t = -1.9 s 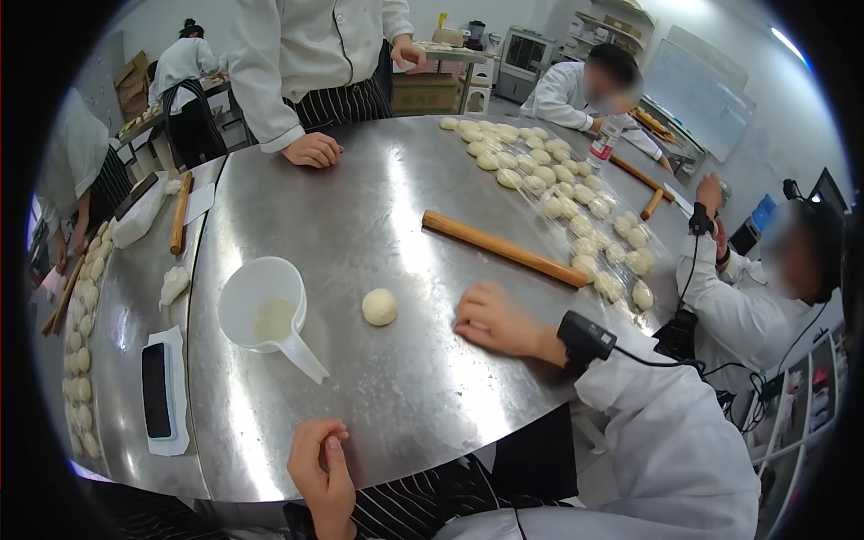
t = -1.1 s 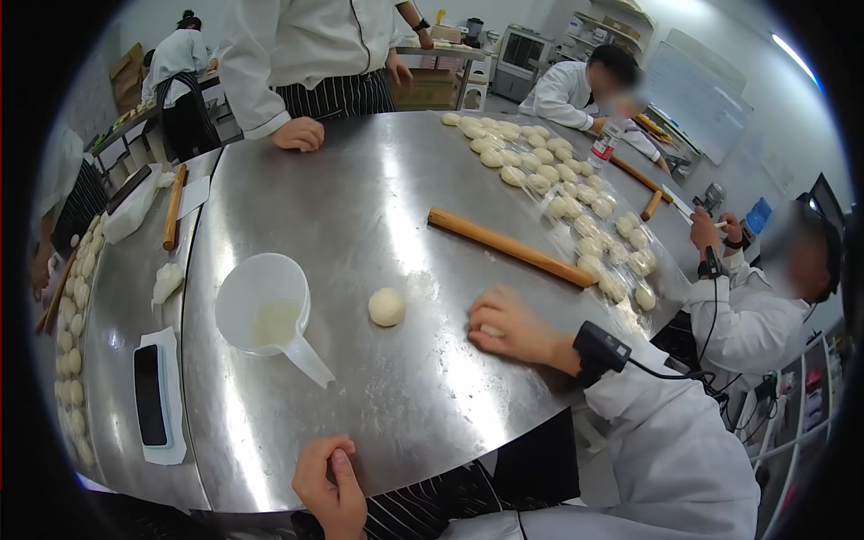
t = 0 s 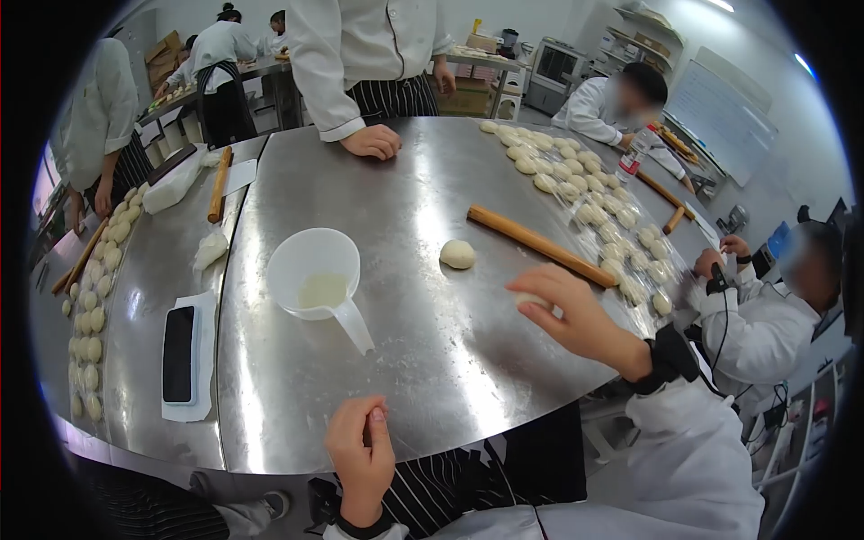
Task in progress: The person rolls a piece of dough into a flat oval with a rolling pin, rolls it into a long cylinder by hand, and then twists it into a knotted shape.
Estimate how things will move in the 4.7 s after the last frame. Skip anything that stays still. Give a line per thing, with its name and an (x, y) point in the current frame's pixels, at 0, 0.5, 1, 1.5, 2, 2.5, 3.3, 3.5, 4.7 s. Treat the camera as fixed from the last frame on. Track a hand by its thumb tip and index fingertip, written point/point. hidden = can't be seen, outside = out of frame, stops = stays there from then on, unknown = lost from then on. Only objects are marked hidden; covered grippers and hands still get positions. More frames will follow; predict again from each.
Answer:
pale dough piece: (478, 325) (530, 364) (540, 344) (541, 355) (536, 344) stops
long wooden rolling pin: (543, 246) (543, 246) (543, 246) (543, 246) (545, 247) (559, 227) (572, 284) (531, 318) (515, 340)
left hand: (376, 410)/(381, 404) (372, 408)/(380, 402) (376, 409)/(382, 404) (381, 409)/(386, 403) (388, 407)/(390, 403) (493, 274)/(488, 252) (444, 256)/(442, 216) (511, 322)/(512, 293) (502, 369)/(485, 342)
right hand: (521, 312)/(511, 291) (477, 343)/(464, 293) (535, 338)/(509, 260) (563, 396)/(525, 333) (575, 262)/(575, 243) (614, 272)/(609, 251) (636, 319)/(631, 296) (610, 338)/(596, 314) (579, 355)/(574, 317)

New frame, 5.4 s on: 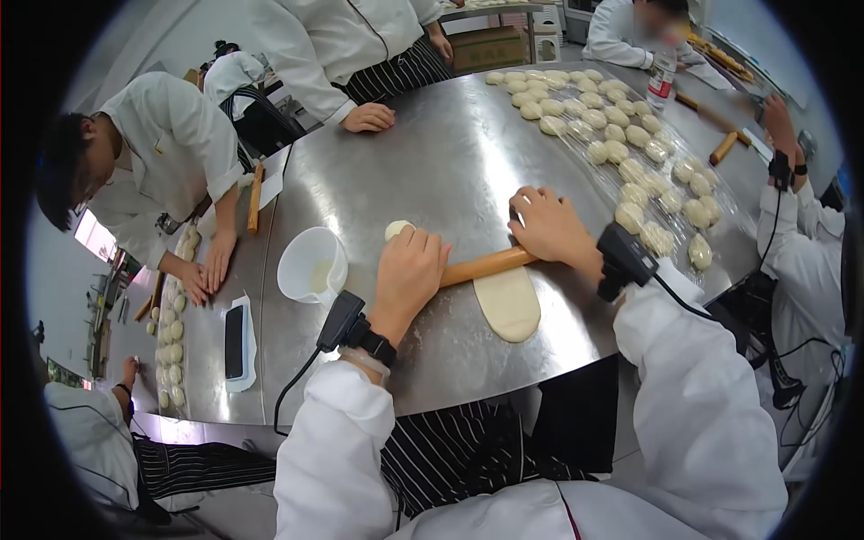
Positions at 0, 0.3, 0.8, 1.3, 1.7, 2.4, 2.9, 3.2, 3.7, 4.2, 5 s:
long wooden rolling pin: (483, 266) (496, 243) (523, 302) (514, 353) (515, 388) (498, 326) (479, 256) (466, 240) (490, 258) (496, 277) (501, 339)
left hand: (448, 253)/(436, 244) (451, 271)/(448, 255) (471, 292)/(456, 265) (496, 384)/(456, 338) (461, 415)/(465, 393) (477, 370)/(456, 322) (448, 230)/(427, 195) (431, 202)/(422, 182) (466, 283)/(465, 256) (484, 288)/(467, 227) (495, 353)/(469, 301)
right hand: (514, 223)/(517, 206) (510, 186)/(522, 190) (548, 242)/(551, 218) (560, 343)/(567, 309) (593, 378)/(585, 360) (555, 347)/(558, 302) (512, 207)/(517, 195) (485, 164)/(489, 163) (523, 215)/(538, 220) (534, 244)/(533, 215) (545, 314)/(552, 280)

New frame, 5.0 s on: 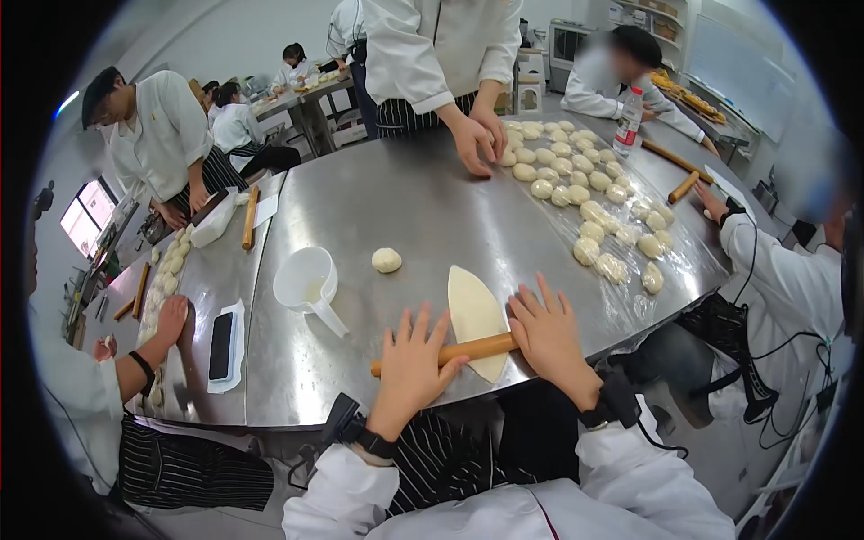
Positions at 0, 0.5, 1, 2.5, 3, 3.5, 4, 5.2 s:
pale dough piece: (477, 320) (477, 320) (481, 337) (468, 342) (422, 298) (431, 316) (433, 320) (436, 324)
long wooden rolling pin: (471, 350) (480, 390) (566, 271) (550, 266) stops
left hand: (467, 359)/(445, 315) (431, 408)/(445, 389) (471, 286)/(495, 275) (425, 317)/(427, 304) (386, 319)/(392, 309) (394, 352)/(403, 336) (379, 389)/(389, 369) (426, 373)/(431, 339)
right hand: (510, 327)/(516, 299) (545, 400)/(536, 375) (587, 302)/(597, 300) (494, 332)/(497, 330) (462, 306)/(452, 300) (470, 331)/(461, 324) (499, 366)/(483, 346) (454, 372)/(436, 346)

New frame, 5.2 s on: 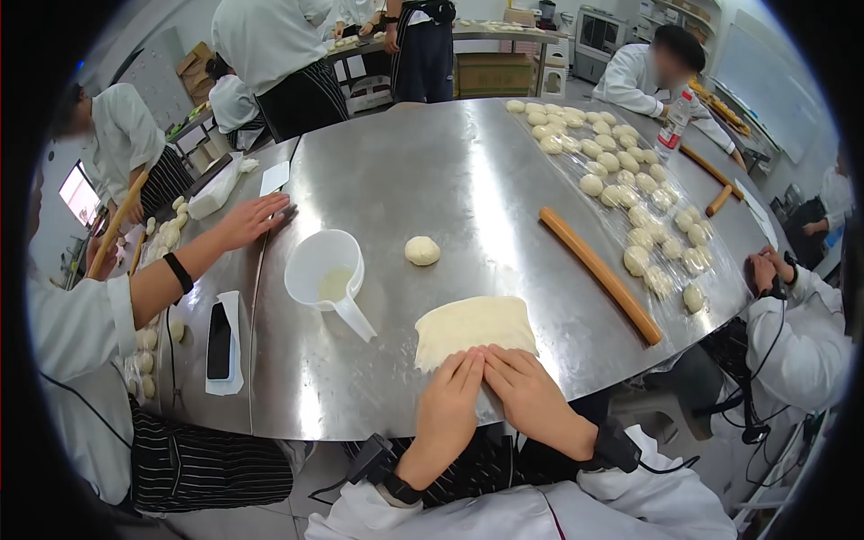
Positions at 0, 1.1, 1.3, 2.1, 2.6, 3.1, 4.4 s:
long wooden rolling pin: (602, 274) (582, 277) (517, 324) (479, 331) (459, 281) (465, 270) (440, 279)
translucent plastic measuring jug: (325, 270) (307, 265) (294, 263) stops
left hand: (469, 390)/(478, 353) (313, 312)/(311, 298) (297, 307)/(295, 296) (433, 358)/(414, 309) (410, 246)/(391, 214) (408, 295)/(408, 274) (406, 302)/(397, 291)
right hand: (501, 391)/(484, 362) (621, 325)/(623, 299) (586, 344)/(578, 317) (522, 353)/(537, 296) (488, 240)/(502, 220) (540, 273)/(526, 257) (486, 280)/(482, 262)

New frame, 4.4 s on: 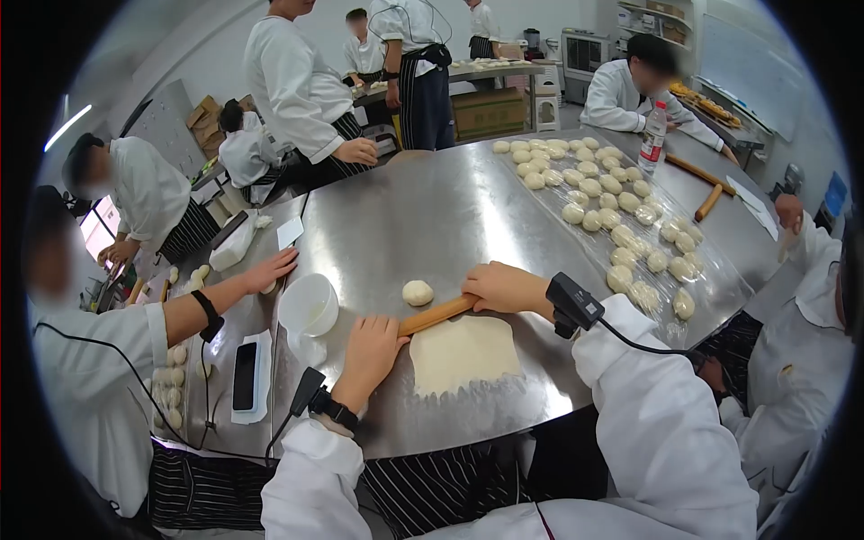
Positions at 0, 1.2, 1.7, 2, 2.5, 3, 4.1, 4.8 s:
pale dough piece: (464, 354) (463, 357) (468, 363) (468, 359) (469, 370) (470, 391) (474, 399) (469, 378)
long wooden rolling pin: (432, 316) (583, 289) stops
left hand: (404, 338)/(397, 328) (437, 354)/(445, 332) (441, 382)/(450, 344) (460, 377)/(460, 331) (462, 398)/(456, 348) (475, 421)/(472, 373) (406, 436)/(395, 391) (460, 415)/(456, 371)
right hand: (474, 313)/(470, 298) (477, 349)/(469, 323) (495, 375)/(474, 337) (472, 371)/(464, 322) (480, 395)/(468, 346) (474, 425)/(465, 375) (546, 413)/(552, 361) (470, 414)/(470, 362)

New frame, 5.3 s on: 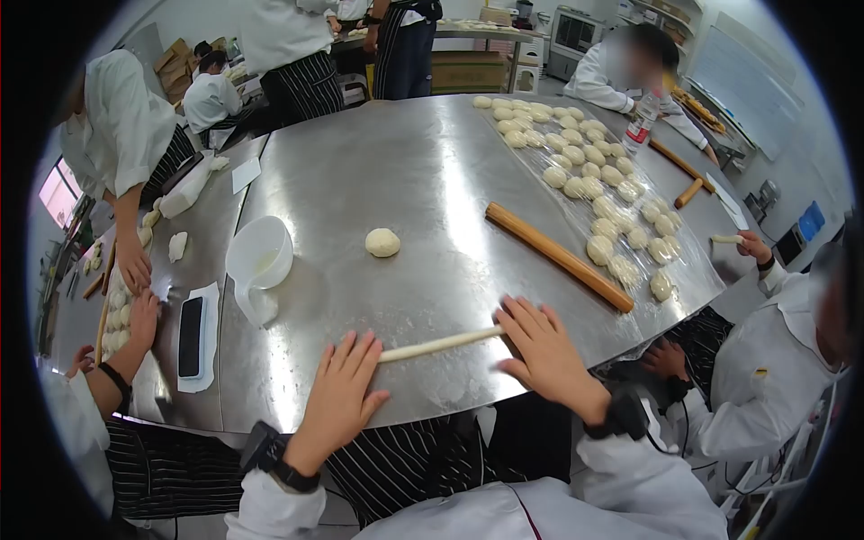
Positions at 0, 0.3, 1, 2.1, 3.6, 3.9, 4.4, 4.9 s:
pale dough piece: (440, 344) (440, 327) (451, 334) (476, 382) (453, 382) (449, 389) (459, 397) (456, 413)
left hand: (386, 395)/(376, 342) (371, 359)/(360, 310) (369, 395)/(366, 372) (402, 341)/(452, 341) (427, 346)/(446, 354) (424, 365)/(451, 361) (447, 395)/(441, 379) (429, 403)/(428, 386)
right hand: (499, 365)/(501, 316) (516, 329)/(517, 282) (537, 331)/(538, 304) (518, 341)/(520, 297) (474, 405)/(446, 386) (457, 417)/(445, 386) (447, 414)/(471, 381) (458, 426)/(454, 390)

